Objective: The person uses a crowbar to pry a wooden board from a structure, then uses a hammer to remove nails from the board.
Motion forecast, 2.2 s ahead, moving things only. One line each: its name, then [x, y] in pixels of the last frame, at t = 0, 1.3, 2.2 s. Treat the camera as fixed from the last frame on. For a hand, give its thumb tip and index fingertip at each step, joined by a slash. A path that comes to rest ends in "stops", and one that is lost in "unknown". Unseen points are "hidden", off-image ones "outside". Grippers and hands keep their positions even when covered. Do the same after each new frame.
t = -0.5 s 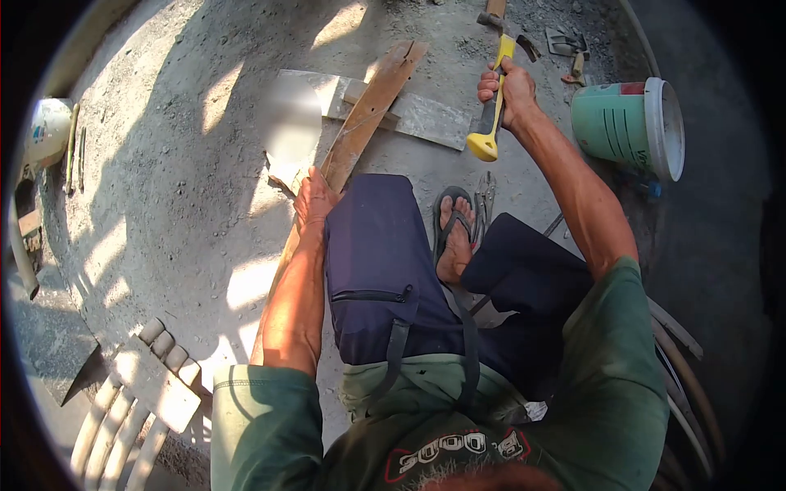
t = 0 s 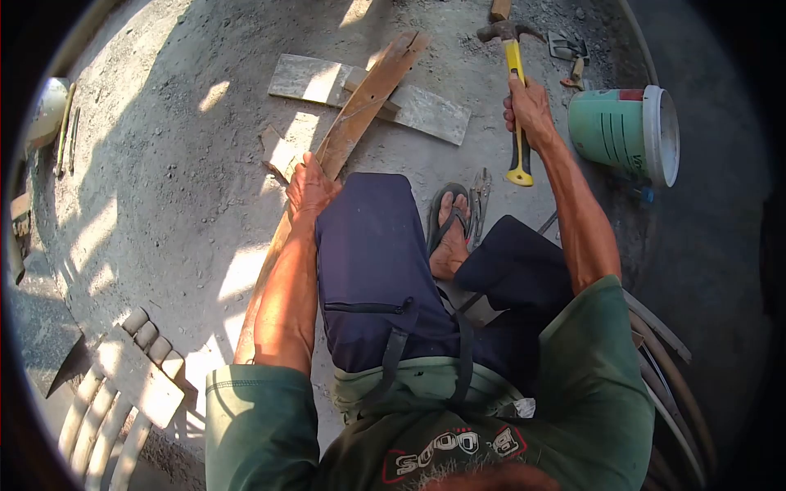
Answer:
yellow and black claw hammer: [517, 96] [428, 2] [482, 78]
right hand: [511, 74]/[510, 79] [438, 9]/[443, 1] [490, 73]/[495, 74]

